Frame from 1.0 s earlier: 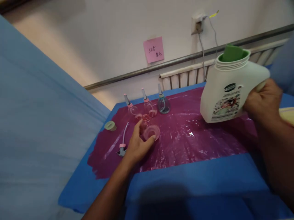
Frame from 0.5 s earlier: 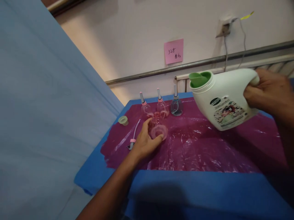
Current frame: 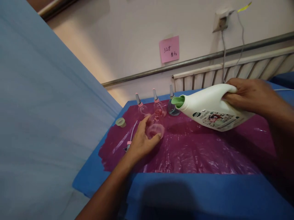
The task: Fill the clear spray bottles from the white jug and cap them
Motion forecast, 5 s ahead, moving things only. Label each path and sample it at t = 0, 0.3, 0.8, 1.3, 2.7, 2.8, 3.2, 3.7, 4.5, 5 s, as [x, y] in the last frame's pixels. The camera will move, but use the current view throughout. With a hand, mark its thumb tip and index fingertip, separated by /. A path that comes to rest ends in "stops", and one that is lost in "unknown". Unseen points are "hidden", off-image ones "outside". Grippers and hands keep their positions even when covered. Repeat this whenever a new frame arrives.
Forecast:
white jug with green spout: [215, 108] [212, 111] [209, 112] [208, 113] [206, 114] stops
left hand: [158, 134]/[150, 115] [158, 133]/[150, 116] [152, 133]/[149, 115] [151, 133]/[153, 114] [151, 133]/[155, 113] [151, 133]/[155, 113] [150, 132]/[154, 112] [150, 132]/[155, 112] [150, 130]/[156, 116] [149, 130]/[157, 115]
right hand: [224, 96]/[228, 95] [221, 98]/[223, 97] [214, 99]/[217, 97] [210, 99]/[215, 98] [208, 100]/[211, 97] [209, 99]/[211, 96] [208, 100]/[209, 96] stops

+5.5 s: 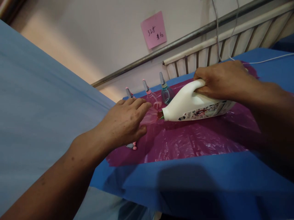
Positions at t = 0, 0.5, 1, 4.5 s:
white jug with green spout: [196, 103] [196, 103] [196, 103] [212, 99]
grey and pink spray head with tube: [132, 145] [132, 145] [132, 145] [108, 133]
right hand: [197, 87]/[199, 82] [196, 87]/[198, 82] [197, 87]/[198, 82] [122, 126]/[111, 122]

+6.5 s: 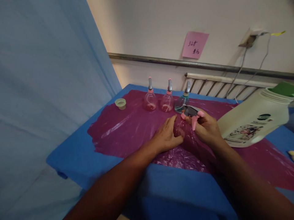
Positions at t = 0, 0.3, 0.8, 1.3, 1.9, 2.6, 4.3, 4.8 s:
clear pink spray bottle: [182, 129] [182, 129] [182, 130] [182, 130] [182, 129] [181, 130] [181, 135] [183, 136]
grey and pink spray head with tube: [191, 114] [189, 114] [188, 114] [188, 114] [184, 112] [183, 112] [187, 114] [188, 113]
left hand: [183, 137]/[181, 117] [182, 138]/[181, 119] [184, 137]/[180, 113] [183, 137]/[183, 111] [184, 136]/[183, 114] [181, 137]/[182, 115] [187, 145]/[178, 114] [189, 146]/[180, 114]
right hand: [184, 120]/[184, 110] [184, 120]/[184, 109] [181, 119]/[185, 108] [184, 118]/[189, 106] [184, 119]/[188, 104] [186, 117]/[188, 102] [180, 124]/[186, 114] unknown

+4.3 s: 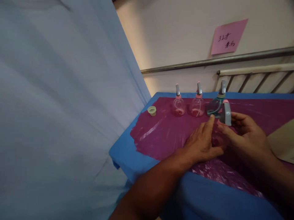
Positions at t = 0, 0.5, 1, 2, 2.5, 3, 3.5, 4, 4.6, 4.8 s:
clear pink spray bottle: [219, 139] [221, 141] [224, 137] [223, 131] [214, 127] stops
grey and pink spray head with tube: [226, 114] [227, 114] [229, 113] [233, 104] [224, 105] stops
left hand: [228, 152]/[213, 115] [232, 154]/[216, 115] [226, 148]/[217, 114] [223, 139]/[214, 113] [214, 134]/[213, 116] [203, 133]/[203, 123] [192, 155]/[185, 163] [191, 155]/[187, 165] [193, 155]/[189, 161] [192, 154]/[188, 161]

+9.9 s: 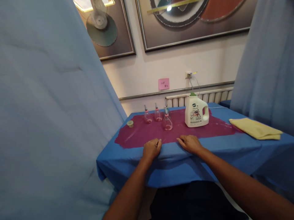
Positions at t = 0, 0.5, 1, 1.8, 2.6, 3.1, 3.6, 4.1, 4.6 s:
left hand: [159, 141]/[158, 146] [159, 140]/[158, 146] [159, 140]/[159, 146] [160, 140]/[159, 147] [168, 123]/[165, 126] [165, 114]/[164, 117] [159, 110]/[162, 123] [160, 111]/[162, 124] [158, 111]/[162, 120]
right hand: [178, 139]/[182, 142] [178, 138]/[181, 141] [178, 138]/[182, 142] [178, 139]/[182, 142] [174, 127]/[178, 128] [168, 112]/[173, 118] [175, 108]/[176, 120] [173, 110]/[176, 122] [173, 111]/[175, 118]

